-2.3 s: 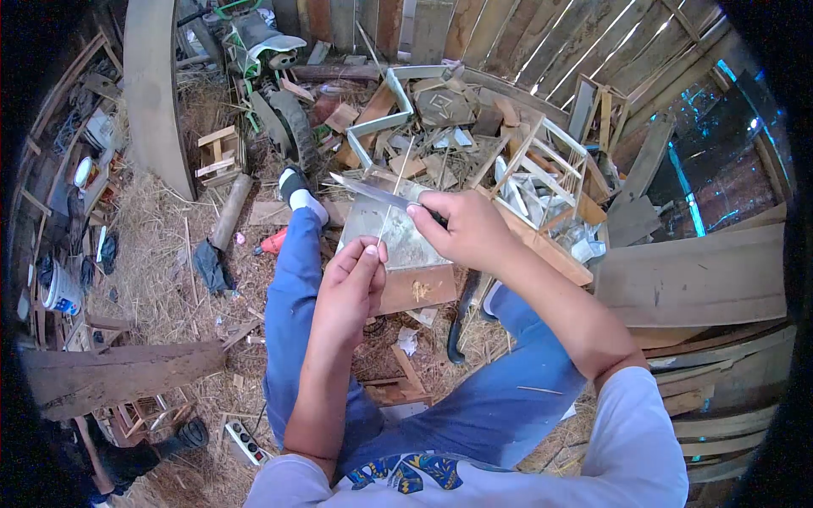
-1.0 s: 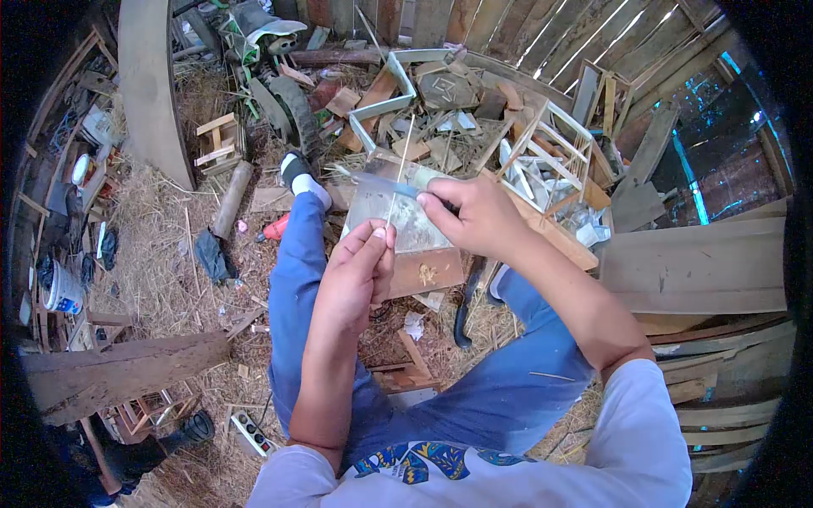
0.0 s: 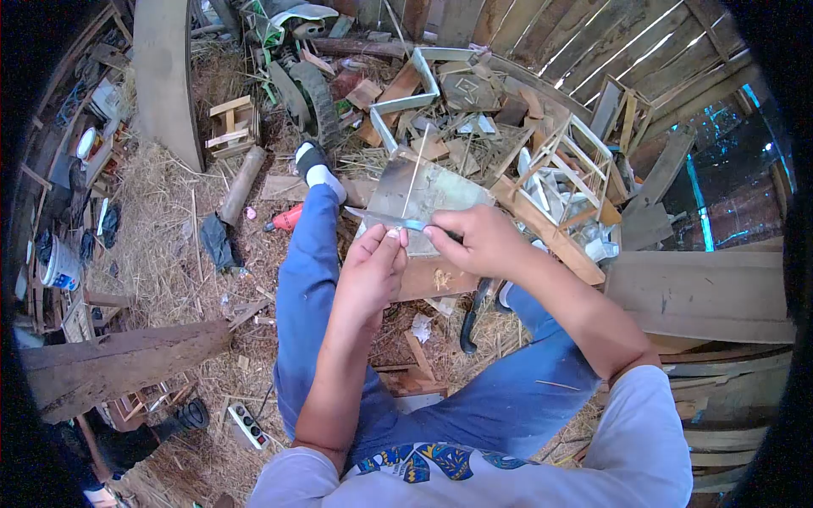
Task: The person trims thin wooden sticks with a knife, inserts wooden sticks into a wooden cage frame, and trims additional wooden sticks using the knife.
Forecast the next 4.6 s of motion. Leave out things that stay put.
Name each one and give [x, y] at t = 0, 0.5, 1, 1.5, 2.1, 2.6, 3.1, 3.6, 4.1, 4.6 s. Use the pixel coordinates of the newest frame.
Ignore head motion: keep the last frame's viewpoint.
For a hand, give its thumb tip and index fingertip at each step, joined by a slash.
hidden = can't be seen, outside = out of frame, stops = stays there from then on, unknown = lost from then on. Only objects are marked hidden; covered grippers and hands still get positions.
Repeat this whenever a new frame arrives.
knife with black handle: [412, 225] [436, 232] [436, 249] stops
thin wooden stick: [412, 185] [373, 190] [407, 192] [451, 184] [616, 188] [597, 211] [598, 213] [590, 203] [594, 198] [625, 163]
wooden cage frame: [564, 175] [564, 175] [564, 175] [564, 175] [564, 175] [564, 175] [564, 175] [565, 167] [569, 168] [581, 139]
left hand: [396, 231]/[404, 240] [372, 215]/[374, 224] [395, 223]/[396, 232] [421, 228]/[413, 211] [539, 248]/[533, 255] [582, 197]/[578, 191] [604, 189]/[605, 188] [572, 198]/[578, 191] [557, 153]/[546, 154] [573, 114]/[568, 122]
right hand: [433, 229]/[448, 233] [447, 237]/[452, 235] [411, 175]/[402, 179] [454, 163]/[449, 171] [638, 158]/[628, 158] [604, 210]/[603, 210] [588, 224]/[584, 226] [594, 206]/[590, 205] [596, 196]/[592, 203] [621, 166]/[614, 170]

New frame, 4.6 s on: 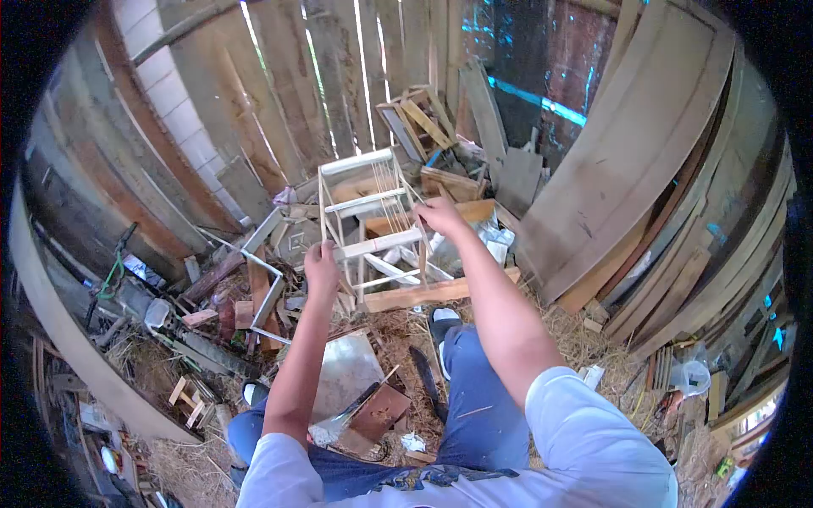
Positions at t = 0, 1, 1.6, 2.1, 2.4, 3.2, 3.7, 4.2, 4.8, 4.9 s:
thin wooden stick: [417, 199] hidden [320, 468] [356, 407] [375, 374] outside outside [402, 499] [448, 453] [489, 393]
wooden cage frame: [372, 222] [200, 323] [183, 356] [235, 362] [244, 357] [259, 361] [258, 367] [260, 360] [265, 369] [268, 362]
left hand: [327, 242]/[335, 245] [171, 455]/[155, 436] outside [259, 482]/[208, 478] [273, 466]/[226, 470] [300, 484]/[240, 496] [304, 490]/[243, 500] [302, 484]/[246, 501] [302, 490]/[240, 503] [310, 490]/[244, 496]
right hand: [414, 209]/[416, 215] [254, 402]/[269, 402] [308, 479]/[318, 453] [334, 408]/[341, 402] [392, 399]/[388, 403] outside/[391, 501] outside [373, 505]/[366, 478] [416, 420]/[404, 395] [422, 415]/[411, 399]

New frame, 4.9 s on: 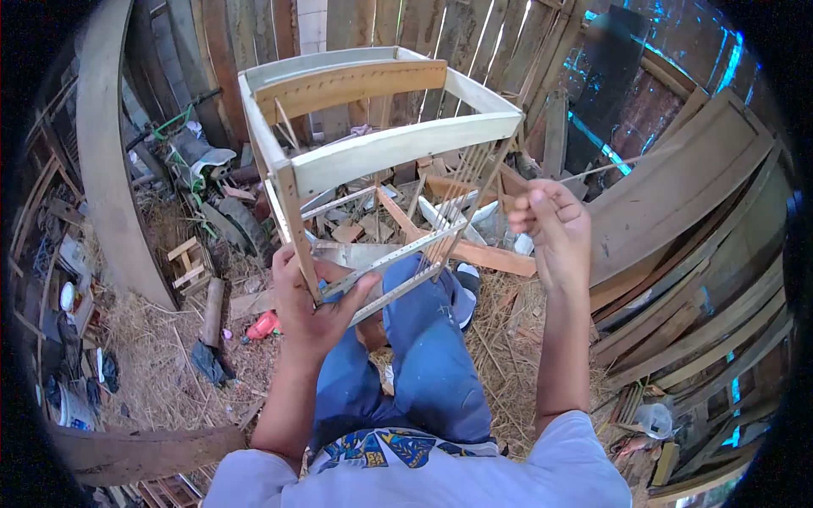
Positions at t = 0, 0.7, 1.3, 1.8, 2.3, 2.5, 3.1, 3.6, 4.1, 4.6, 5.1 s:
thin wooden stick: [578, 177] [563, 190] [562, 191] [545, 159] [542, 157] [509, 149] [395, 144] [385, 152] [409, 162] [410, 161] [414, 172]
wooden cage frame: [375, 180] [399, 189] [399, 190] [400, 188] [391, 187] [364, 192] [292, 215] [280, 220] [287, 222] [285, 223] [279, 223]
left hand: [369, 286]/[307, 253] [390, 287]/[350, 271] [387, 290]/[333, 248] [388, 288]/[339, 258] [374, 292]/[324, 262] [361, 300]/[310, 277] [317, 305]/[273, 301] [330, 309]/[292, 304] [338, 308]/[314, 314] [338, 306]/[313, 314] [324, 302]/[294, 303]
right hand: [533, 192]/[526, 185] [498, 222]/[502, 212] [492, 223]/[494, 216] [489, 212]/[489, 205] [479, 213]/[479, 206] [445, 222]/[447, 215] [362, 248]/[364, 243] [354, 250]/[360, 247] [365, 251]/[369, 250] [364, 249]/[369, 250] [354, 252]/[357, 252]

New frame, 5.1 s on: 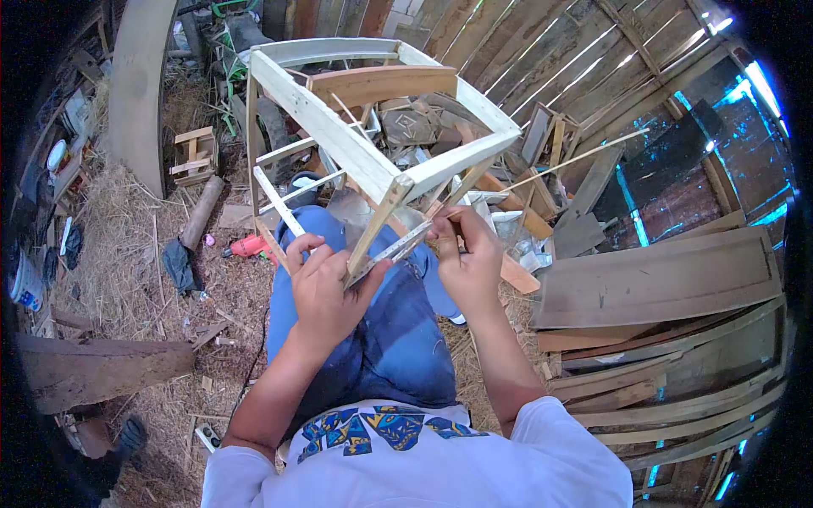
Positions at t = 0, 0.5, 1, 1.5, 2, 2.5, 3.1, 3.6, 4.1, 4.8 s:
thin wooden stick: [540, 175] [540, 176] [545, 182] [547, 197] [543, 204] [537, 193] [523, 120] [521, 139] [580, 170] [577, 197]
wooden cage frame: [371, 155] [383, 156] [384, 158] [382, 160] [387, 159] [377, 132] [420, 115] [434, 159] [467, 176] [486, 223]
left hand: [385, 264]/[358, 256] [389, 271]/[370, 271] [389, 274]/[372, 274] [389, 273]/[373, 275] [390, 273]/[367, 261] [376, 177]/[342, 152] [406, 119]/[411, 109] [420, 149]/[416, 145] [452, 147]/[449, 150] [485, 183]/[485, 188]
right hand: [438, 222]/[441, 223] [445, 227]/[447, 228] [446, 232]/[448, 233] [445, 234]/[445, 235] [456, 230]/[448, 230] [509, 205]/[497, 202] [519, 133]/[513, 133] [500, 149]/[495, 154] [546, 182]/[541, 186] [551, 220]/[547, 226]

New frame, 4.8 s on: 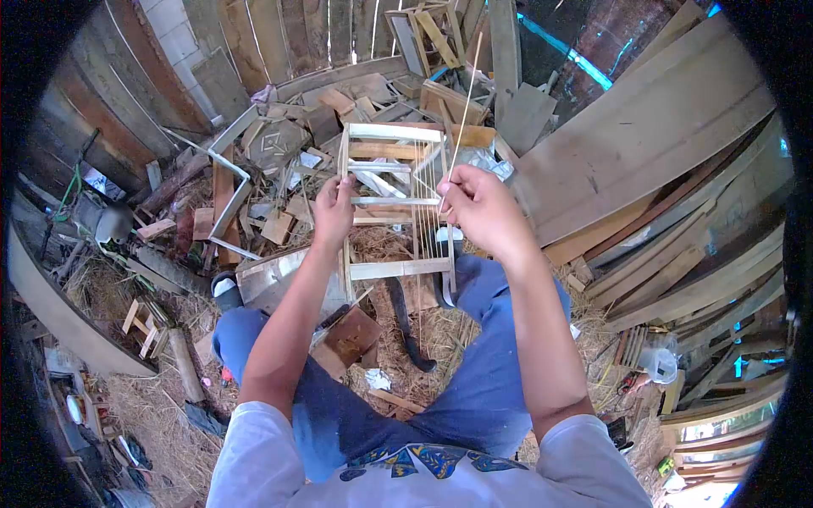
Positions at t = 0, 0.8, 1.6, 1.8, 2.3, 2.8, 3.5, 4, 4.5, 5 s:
knife with black handle: [327, 324] [327, 324] [327, 324] [327, 324] [327, 324] [328, 326] [291, 235] [422, 305] [498, 363] [497, 360]
thin wooden stick: [462, 123] [387, 128] [231, 252] [225, 280] [244, 279] [215, 271] [209, 265] [355, 326] [460, 373] [468, 369]
wooden cage frame: [396, 203] [383, 198] [380, 232] stops
left hand: [347, 180]/[356, 180] [343, 187]/[350, 191] [283, 257]/[273, 236] [277, 277]/[274, 272] [243, 291]/[241, 285] [218, 278]/[229, 279] [213, 271]/[219, 271] [349, 342]/[359, 339] [454, 382]/[448, 385] [464, 382]/[455, 383]
right hand: [442, 187]/[444, 197] [403, 196]/[408, 196] [312, 253]/[313, 245] [294, 272]/[299, 261] [305, 283]/[304, 278] [335, 318]/[329, 315] [311, 247]/[316, 237] [441, 344]/[449, 326] [514, 389]/[523, 377] [513, 383]/[523, 381]

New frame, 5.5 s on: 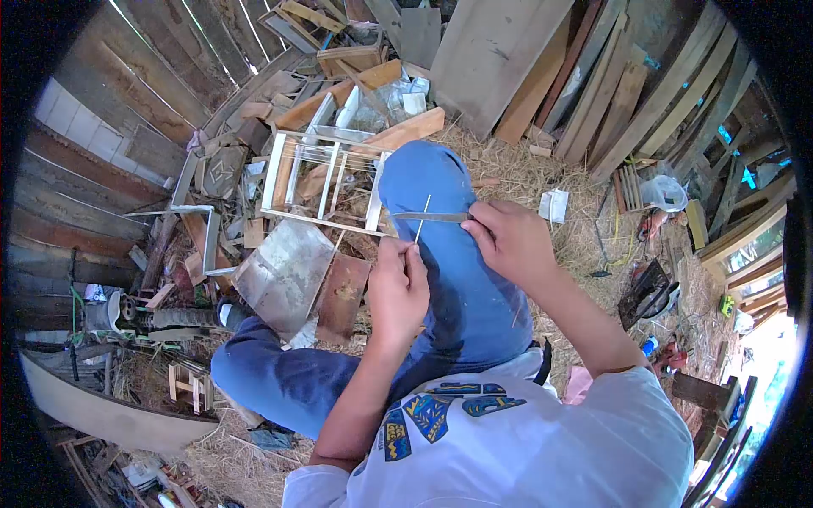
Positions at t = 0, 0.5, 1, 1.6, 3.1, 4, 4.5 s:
knife with black handle: [452, 217] [458, 207] [446, 218] [460, 211] [459, 209] [465, 205] [466, 213]
thin wooden stick: [418, 234] [407, 269] [416, 226] [408, 249] [429, 234] [432, 235] [436, 221]
left hand: [416, 250]/[411, 253] [408, 282]/[406, 288] [412, 240]/[412, 246] [405, 264]/[406, 270] [427, 252]/[422, 257] [428, 256]/[422, 260] [436, 239]/[427, 240]

